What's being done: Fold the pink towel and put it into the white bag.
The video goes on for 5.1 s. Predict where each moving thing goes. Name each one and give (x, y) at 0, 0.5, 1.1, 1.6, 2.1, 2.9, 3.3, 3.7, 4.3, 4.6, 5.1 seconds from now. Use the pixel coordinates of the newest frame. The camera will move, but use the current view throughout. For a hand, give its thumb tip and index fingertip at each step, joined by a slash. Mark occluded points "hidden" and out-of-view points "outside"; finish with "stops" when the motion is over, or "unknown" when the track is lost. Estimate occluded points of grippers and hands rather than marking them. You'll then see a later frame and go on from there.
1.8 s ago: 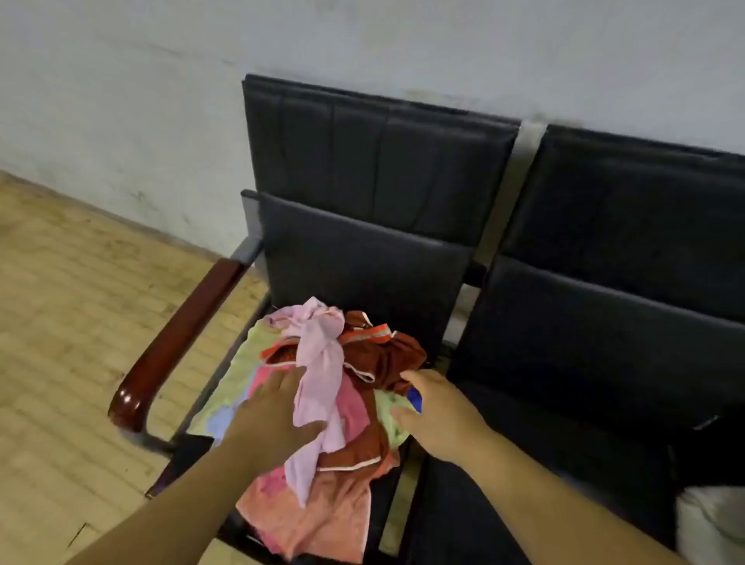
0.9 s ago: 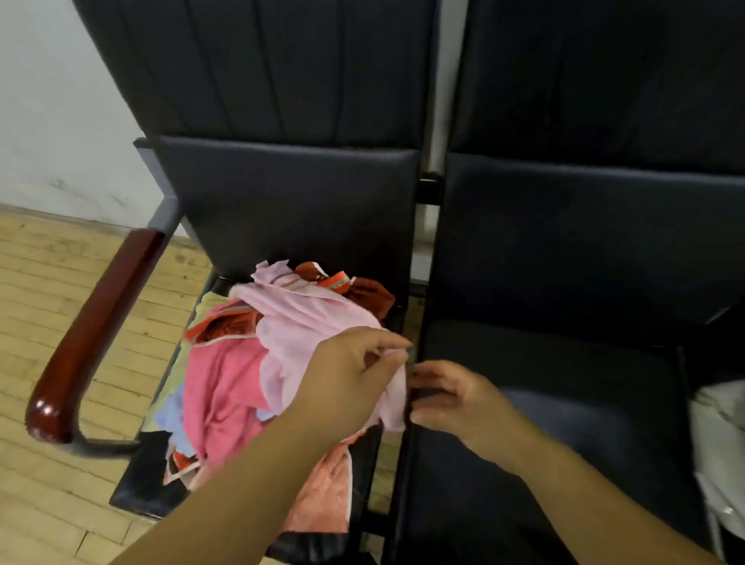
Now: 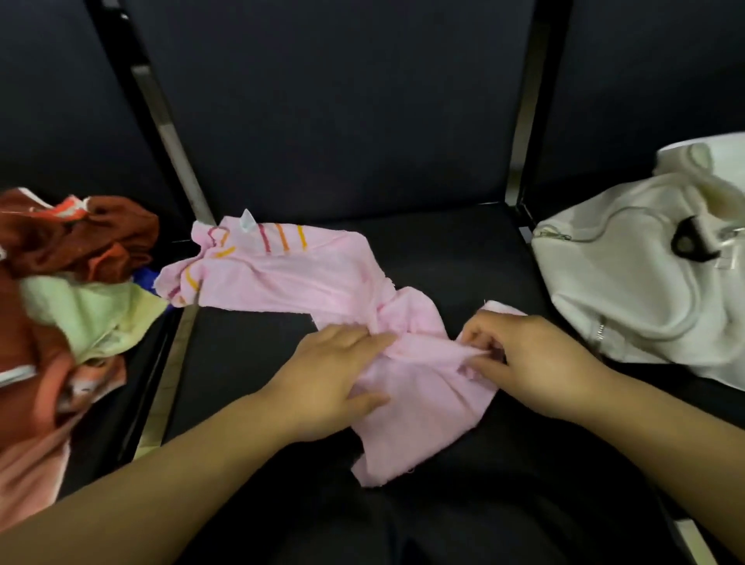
light pink striped towel: (367, 315) (357, 339) (323, 425) (314, 419) (312, 445) hidden hidden hidden hidden hidden hidden
left hand: (388, 393)/(392, 334) (357, 471)/(389, 446) (248, 533)/(265, 510) (329, 559)/(345, 530) (282, 517)/(282, 529) unknown
right hand: (463, 366)/(466, 351) (468, 450)/(449, 434) (440, 483)/(421, 475) outside/(410, 560) (464, 490)/(429, 479) unknown

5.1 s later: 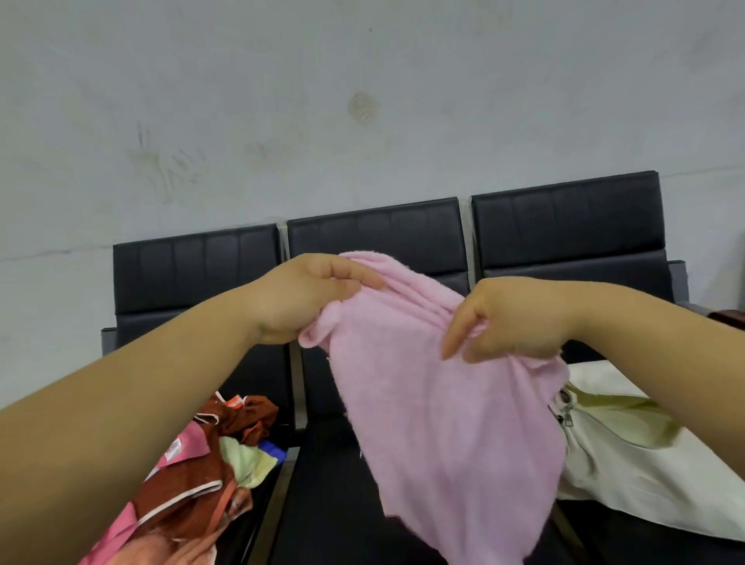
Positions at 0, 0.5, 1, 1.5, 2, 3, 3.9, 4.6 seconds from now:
light pink striped towel: (448, 408) (424, 421) (402, 417) (373, 311) (390, 503) (397, 557) (403, 558) (402, 552)
left hand: (362, 287)/(385, 288) (341, 307)/(358, 307) (334, 353)/(349, 342) (327, 308)/(342, 300) (342, 540)/(358, 525) (327, 498)/(330, 492) (311, 488)/(316, 486) (311, 471)/(316, 468)
right hand: (460, 354)/(440, 359) (450, 385)/(430, 369) (434, 339)/(411, 334) (425, 293)/(401, 293) (453, 530)/(430, 499) (440, 482)/(440, 474) (450, 457)/(449, 455) (451, 452)/(449, 443)

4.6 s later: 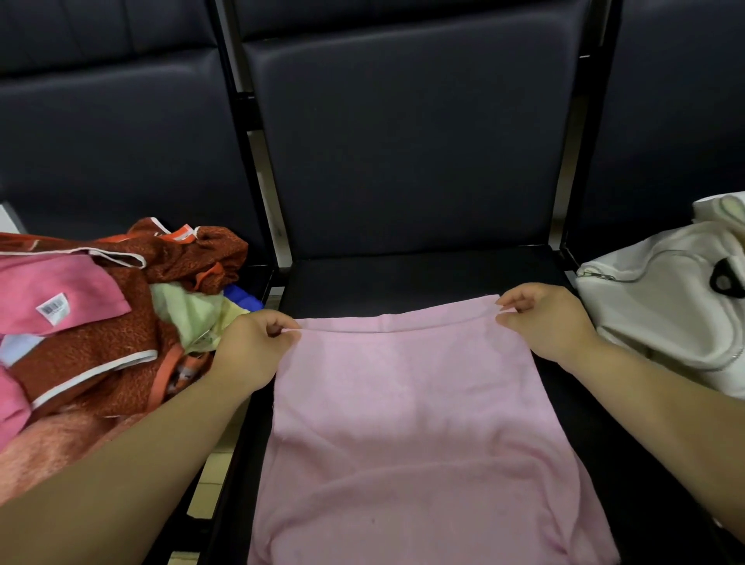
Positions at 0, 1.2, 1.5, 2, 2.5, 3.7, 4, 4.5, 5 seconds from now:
light pink striped towel: (419, 437) (409, 413) (411, 419) (407, 344) (404, 295) (403, 370) stops
left hand: (293, 333)/(299, 332) (292, 322)/(291, 325) (285, 324)/(282, 327) (261, 228)/(269, 227) (245, 354)/(252, 350) (289, 371)/(295, 354) (291, 311)/(283, 308) (303, 307)/(292, 295) (306, 315)/(309, 303)
right hand: (498, 316)/(497, 304) (485, 303)/(474, 286) (497, 303)/(484, 290) (528, 192)/(528, 170) (578, 318)/(573, 286) (513, 360)/(508, 344) (494, 302)/(512, 290) (500, 297)/(498, 275) (506, 291)/(497, 284)

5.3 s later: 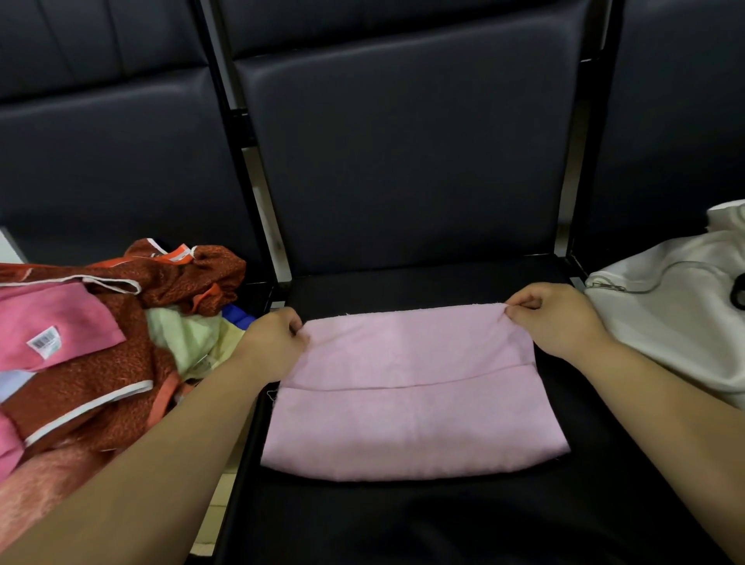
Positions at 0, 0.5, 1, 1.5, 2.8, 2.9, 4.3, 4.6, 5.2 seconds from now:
light pink striped towel: (412, 393) (412, 393) (410, 392) (412, 392) (412, 401) (411, 398) (427, 367) (443, 389) (445, 399)
left hand: (303, 333)/(297, 333) (288, 320)/(286, 321) (295, 325)/(298, 320) (290, 314)/(296, 310) (291, 406)/(297, 398) (289, 390)/(294, 384) (420, 386)/(414, 361) (415, 432)/(425, 389) (397, 501)/(404, 490)
right hand: (510, 306)/(504, 306) (511, 299)/(510, 295) (513, 304)/(511, 306) (520, 294)/(517, 295) (521, 396)/(524, 387) (524, 373)/(524, 364) (520, 369)/(504, 349) (508, 493)/(492, 475) (507, 519)/(493, 485)

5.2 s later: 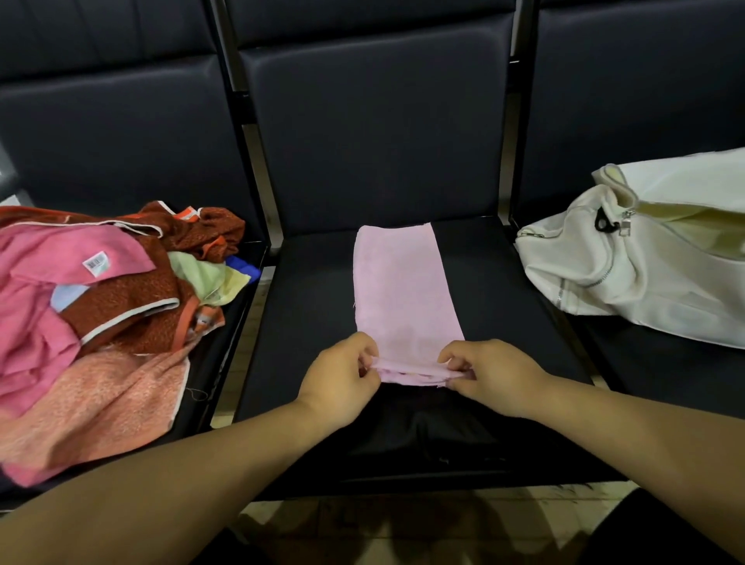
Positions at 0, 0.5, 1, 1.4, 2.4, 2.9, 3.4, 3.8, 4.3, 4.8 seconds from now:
light pink striped towel: (405, 303) (405, 307) (407, 313) (402, 337) (398, 326) (397, 317) (395, 327) (409, 347) (400, 350) (401, 345)
left hand: (371, 373)/(375, 363) (369, 372)/(377, 347) (368, 401)/(384, 376) (363, 406)/(380, 378) (354, 288)/(354, 275) (352, 297)/(354, 280) (359, 376)/(373, 342) (352, 368)/(367, 344) (350, 332)/(356, 316) (349, 322)/(346, 301)
right hand: (448, 381)/(440, 364) (441, 379)/(431, 362) (446, 384)/(431, 361) (452, 393)/(435, 367) (426, 285)/(429, 265) (439, 291)/(439, 276) (433, 361)/(419, 348) (453, 360)/(441, 349) (441, 373)/(430, 335) (436, 334)/(436, 318)

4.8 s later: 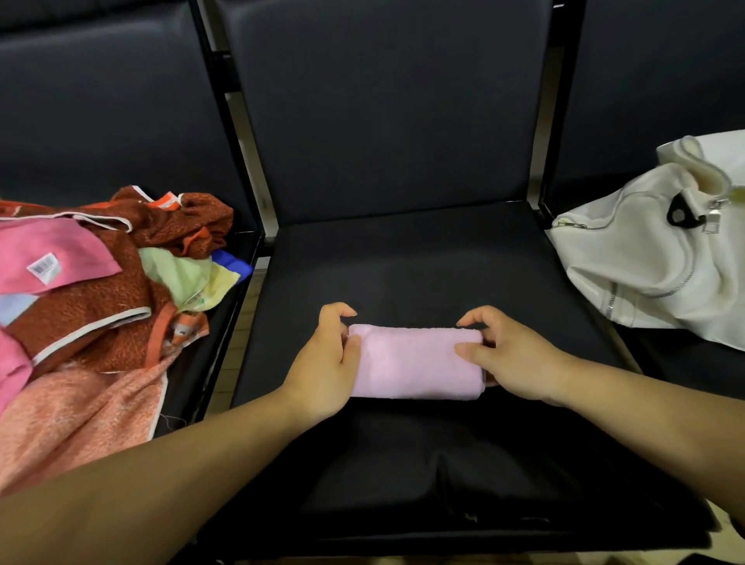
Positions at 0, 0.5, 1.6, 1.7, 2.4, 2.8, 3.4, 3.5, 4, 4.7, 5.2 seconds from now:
light pink striped towel: (416, 362) (414, 368) (466, 366) (522, 337) outside outside (701, 259) (699, 259) (693, 259) (654, 257) (659, 256)
white zippered bag: (666, 242) (666, 242) (666, 242) (666, 242) outside outside outside outside outside outside outside
left hand: (353, 335)/(350, 308) (361, 337)/(363, 326) (431, 352)/(433, 305) (484, 326)/(484, 271) outside (694, 228)/(659, 218) (667, 288)/(670, 213) (663, 284)/(667, 208) (662, 283)/(671, 207) (701, 269)/(705, 187) (674, 244)/(672, 202)
right hand: (457, 349)/(457, 328) (452, 356)/(409, 343) (468, 374)/(445, 331) (527, 345)/(506, 296) outside (724, 253)/(744, 220) (691, 261)/(702, 235) (682, 273)/(691, 243) (694, 283)/(673, 234) (646, 255)/(638, 219) (663, 261)/(651, 234)

